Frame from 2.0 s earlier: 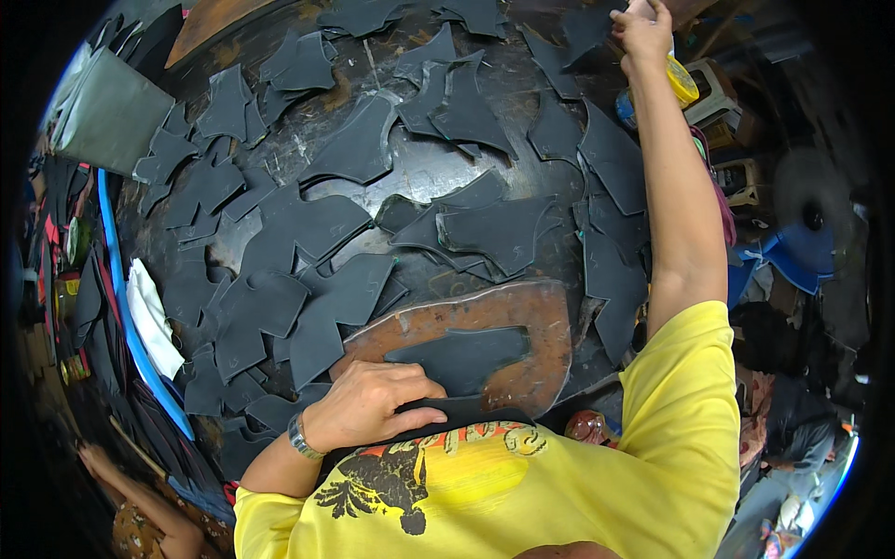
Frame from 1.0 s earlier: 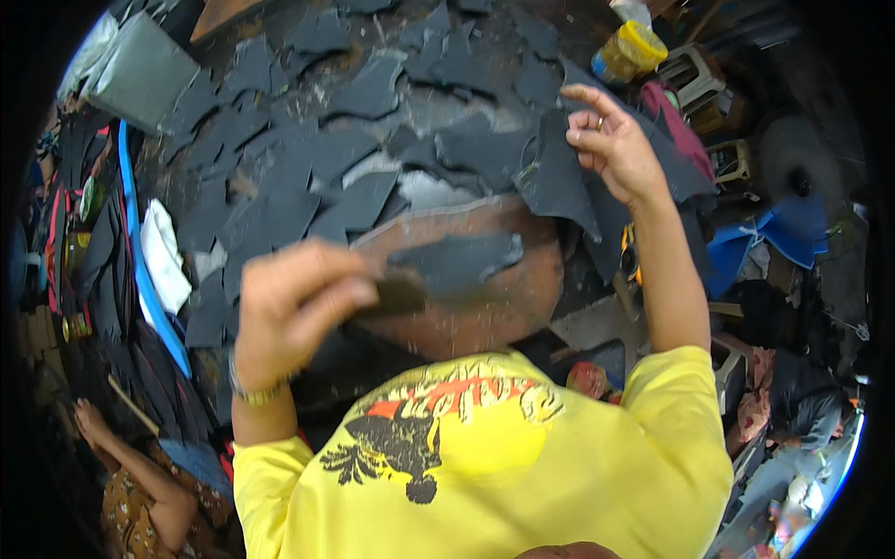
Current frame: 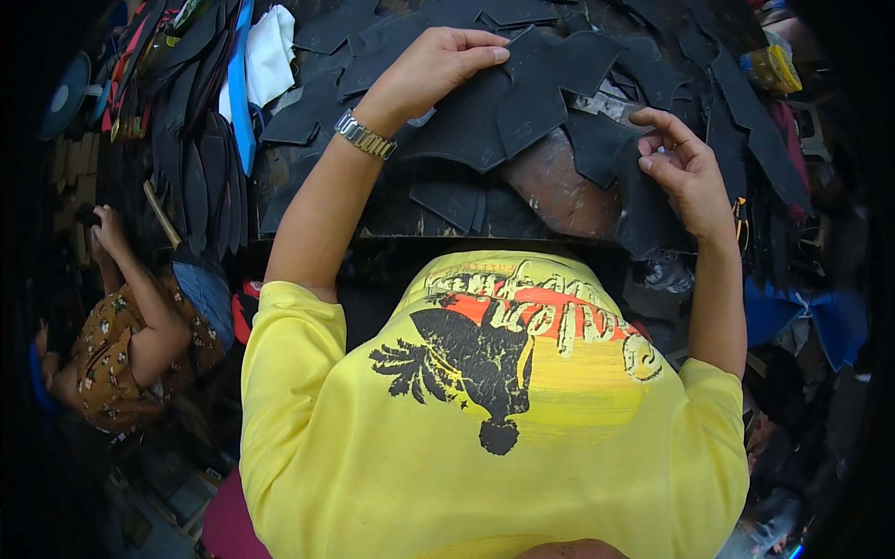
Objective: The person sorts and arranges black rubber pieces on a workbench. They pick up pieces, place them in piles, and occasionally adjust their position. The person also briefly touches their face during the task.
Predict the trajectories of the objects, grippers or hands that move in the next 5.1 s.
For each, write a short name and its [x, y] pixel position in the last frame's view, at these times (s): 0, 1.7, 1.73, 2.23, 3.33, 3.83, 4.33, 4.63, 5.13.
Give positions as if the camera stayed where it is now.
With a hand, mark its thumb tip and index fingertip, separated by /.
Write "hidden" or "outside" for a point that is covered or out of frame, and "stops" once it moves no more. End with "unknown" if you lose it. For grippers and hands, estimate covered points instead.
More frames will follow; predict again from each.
large notched black rubber piece: [503, 98] [488, 102] [488, 102] [478, 105] [535, 245] [543, 244] [548, 244] [545, 238] [556, 246]
small black rubber piece: [646, 207] [603, 206] [603, 206] [621, 207] [613, 192] [614, 191] [612, 193] [609, 190] [603, 193]
left hand: [506, 55]/[507, 45] [484, 57]/[488, 45] [483, 57]/[487, 45] [468, 59]/[473, 49] [527, 215]/[520, 197] [535, 216]/[530, 195] [540, 219]/[538, 199] [536, 212]/[532, 191] [540, 227]/[541, 204]
right hand: [643, 163]/[631, 117] [601, 229]/[609, 163] [604, 228]/[609, 164] [647, 205]/[664, 150] [632, 224]/[653, 174] [635, 219]/[654, 171] [626, 214]/[629, 162] [634, 201]/[640, 153] [616, 215]/[607, 167]

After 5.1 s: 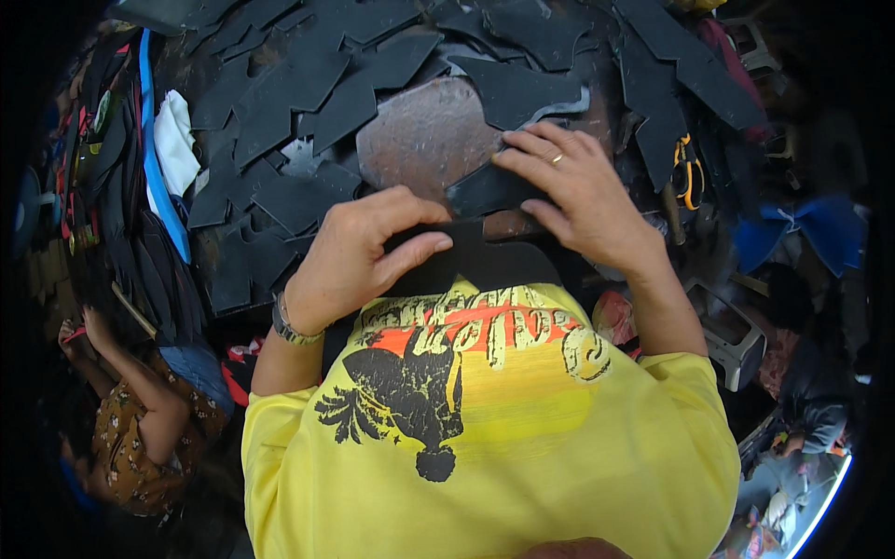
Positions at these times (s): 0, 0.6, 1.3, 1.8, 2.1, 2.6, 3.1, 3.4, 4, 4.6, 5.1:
large notched black rubber piece: [464, 259] [460, 259] [460, 258] [447, 239] [451, 233] [448, 266] [445, 271] [441, 261] [441, 239] [440, 215] [438, 214]
small black rubber piece: [501, 187] [500, 192] [521, 85] stops
small black rubber piece: hidden hidden hidden hidden hidden [528, 192] [518, 152] [522, 155] [513, 157] [507, 153] [504, 155]
left hand: [441, 244]/[438, 219] [439, 245]/[434, 224] [439, 242]/[432, 222] [426, 233]/[420, 216] [425, 227]/[419, 210] [423, 260]/[421, 237] [422, 256]/[415, 233] [418, 244]/[410, 221] [422, 217]/[417, 179] [430, 192]/[435, 171] [427, 192]/[434, 170]
right hand: [536, 199]/[506, 154] [532, 199]/[504, 152] outside outside outside [557, 146]/[560, 129] [544, 134]/[553, 111] [553, 140]/[574, 99] [523, 221]/[542, 209] [509, 186]/[533, 191] [508, 194]/[529, 195]

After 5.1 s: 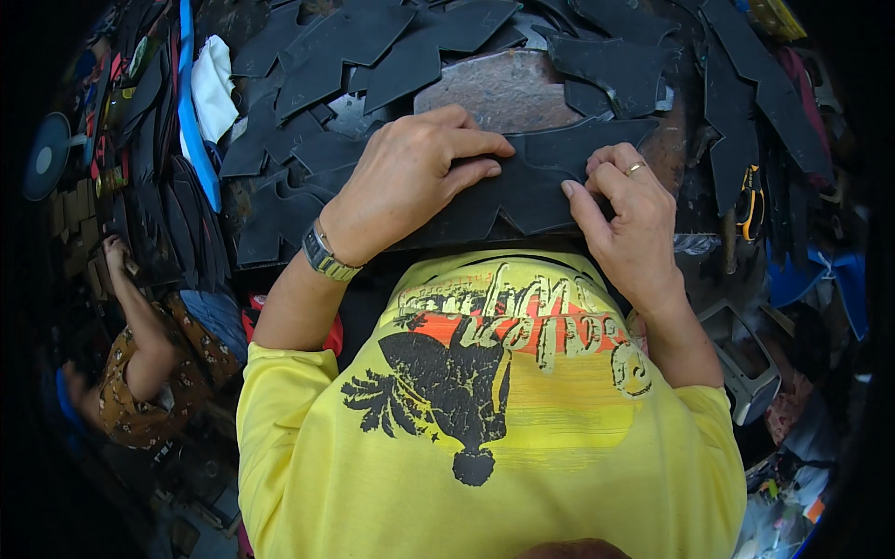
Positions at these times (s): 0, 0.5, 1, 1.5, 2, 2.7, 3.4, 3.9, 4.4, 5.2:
large notched black rubber piece: [496, 196] [496, 200] [498, 196] [500, 195] [483, 211] [478, 209] [470, 216] [455, 234] [468, 225] [475, 222]
small black rubber piece: [576, 145] [575, 145] [576, 146] [576, 146] [557, 148] [549, 144] [538, 149] [530, 153] stops
left hand: [488, 170]/[498, 147] [490, 173]/[500, 152] [491, 169]/[506, 149] [487, 171]/[512, 150] [467, 191]/[487, 162] [460, 191]/[473, 160] [450, 201]/[458, 170] [431, 219]/[435, 186] [451, 210]/[456, 178] [458, 210]/[469, 177]
right hand: [574, 188]/[596, 194] [575, 190]/[593, 191] [574, 184]/[594, 187] [575, 182]/[598, 186] [555, 195]/[573, 187] [549, 221]/[561, 202] [547, 212]/[563, 198] [537, 215]/[550, 202] [550, 209]/[567, 202] [552, 204]/[566, 197]

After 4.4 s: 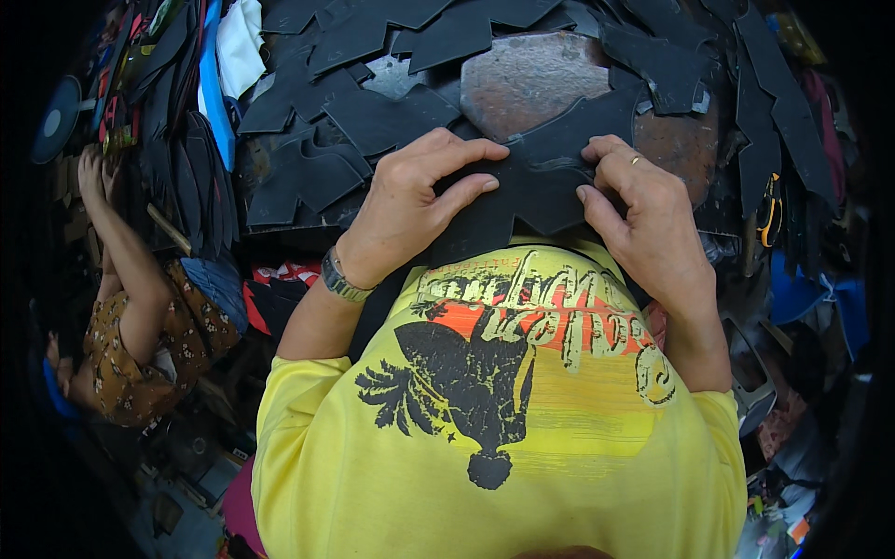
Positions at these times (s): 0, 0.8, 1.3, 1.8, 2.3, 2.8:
large notched black rubber piece: [506, 200] [513, 197] [515, 196] [520, 196] [526, 200] [528, 199]
small black rubber piece: [573, 131] [575, 131] [577, 129] [578, 128] [582, 125] [590, 122]
left hand: [489, 183]/[498, 150] [495, 184]/[510, 151] [497, 184]/[513, 152] [487, 204]/[523, 157] [494, 207]/[532, 161] [521, 178]/[543, 136]
right hand: [590, 192]/[607, 186] [592, 186]/[606, 181] [590, 181]/[605, 172] [581, 176]/[609, 169] [582, 177]/[602, 167] [601, 189]/[609, 171]

